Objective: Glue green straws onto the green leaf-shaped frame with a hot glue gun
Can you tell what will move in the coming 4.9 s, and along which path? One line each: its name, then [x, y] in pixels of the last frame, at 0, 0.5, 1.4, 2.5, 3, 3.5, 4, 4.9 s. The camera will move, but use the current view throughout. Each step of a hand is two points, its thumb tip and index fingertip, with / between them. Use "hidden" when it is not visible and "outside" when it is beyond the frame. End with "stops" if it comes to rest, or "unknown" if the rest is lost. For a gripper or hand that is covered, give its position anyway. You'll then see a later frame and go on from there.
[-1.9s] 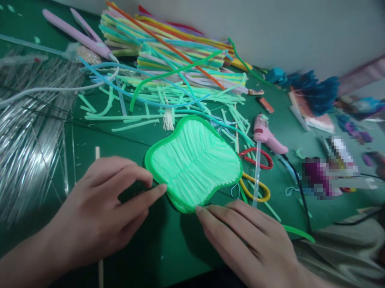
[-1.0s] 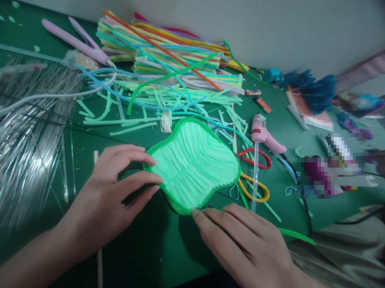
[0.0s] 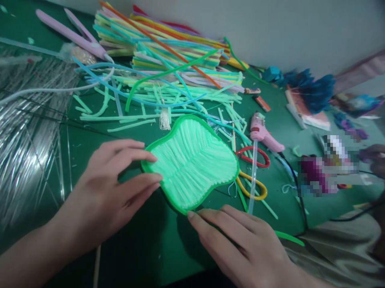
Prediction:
dark green pipe cleaner edging: [211, 219] [213, 219] [211, 220] [213, 213] [213, 211] [214, 211] [213, 209] [213, 196]
left hand: [152, 181]/[159, 184] [151, 219]/[161, 192] [157, 231]/[172, 198] [155, 229]/[175, 200] [153, 227]/[178, 207] [159, 230]/[177, 203] [162, 236]/[180, 205] [158, 235]/[180, 206]
right hand: [206, 231]/[189, 217] [207, 232]/[191, 216] [204, 229]/[187, 217] [216, 224]/[198, 215] [214, 220]/[196, 212] [216, 220]/[198, 214] [216, 218]/[199, 214] [229, 198]/[213, 198]

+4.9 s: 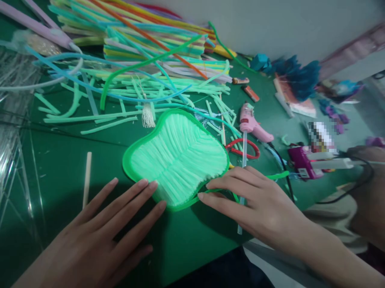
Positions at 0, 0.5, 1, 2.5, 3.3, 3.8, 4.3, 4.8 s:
dark green pipe cleaner edging: [202, 194] [199, 192] [198, 190] [200, 184] stops
left hand: [147, 239]/[168, 208] [151, 240]/[168, 204] [170, 284]/[179, 209] [167, 268]/[180, 209] unknown
right hand: [217, 196]/[202, 196] [211, 189]/[201, 194] [213, 188]/[201, 192] [216, 176]/[204, 179] stops

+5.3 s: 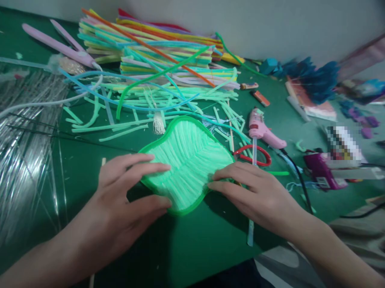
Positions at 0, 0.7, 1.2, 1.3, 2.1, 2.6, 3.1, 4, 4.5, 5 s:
left hand: [158, 198]/[168, 204] [173, 204]/[176, 214] [174, 204]/[178, 213] [174, 205]/[177, 213] [173, 208]/[177, 215] [173, 206]/[176, 215] [165, 210]/[186, 187] [153, 187]/[160, 173] [160, 190]/[164, 174] [168, 204]/[172, 212]

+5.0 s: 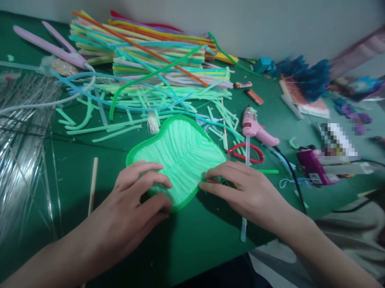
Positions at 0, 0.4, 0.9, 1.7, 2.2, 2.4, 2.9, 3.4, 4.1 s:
left hand: [162, 202]/[165, 210] [163, 203]/[164, 211] [164, 202]/[165, 211] [170, 201]/[169, 208] [171, 197]/[179, 179] [172, 198]/[178, 173] stops
right hand: [214, 182]/[202, 186] [217, 180]/[202, 186] [216, 181]/[201, 185] [212, 180]/[201, 184] [214, 179]/[201, 184] [214, 179]/[201, 184] [213, 182]/[201, 185] [195, 191]/[196, 188] [190, 188]/[190, 190]

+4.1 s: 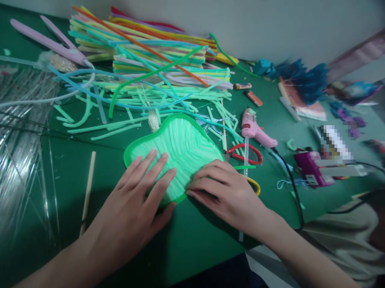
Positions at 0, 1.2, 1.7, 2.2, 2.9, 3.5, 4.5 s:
green leaf-shaped frame: [175, 159] [192, 109] [164, 107] [164, 129] [163, 144] [158, 145] [147, 137]
dark green pipe cleaner edging: [190, 190] [269, 155] [234, 132] [231, 141] [221, 163] [201, 170] [200, 156]
left hand: [169, 198]/[177, 174] [190, 143]/[139, 103] [186, 139]/[147, 118] unknown
right hand: [189, 188]/[188, 190] [289, 151]/[256, 138] [239, 136]/[229, 127] [234, 141]/[227, 128] [228, 177]/[211, 187] [206, 179]/[191, 189] [211, 176]/[217, 174]

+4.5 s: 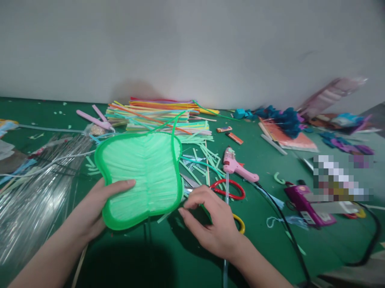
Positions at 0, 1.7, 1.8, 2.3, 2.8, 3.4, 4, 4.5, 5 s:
green leaf-shaped frame: [141, 178] hidden hidden [138, 174] [133, 171] [137, 176] [145, 185] [142, 181] [140, 178]
dark green pipe cleaner edging: [180, 193] hidden hidden [192, 186] [189, 184] [191, 188] [193, 195] [191, 193] [189, 191]
right hand: [181, 210]/[182, 209] [180, 204]/[198, 200] [174, 204]/[187, 202] [167, 211]/[164, 212] [181, 197]/[178, 191] [201, 179]/[188, 187] [186, 195]/[188, 190] [181, 197]/[189, 200] [183, 199]/[186, 211]

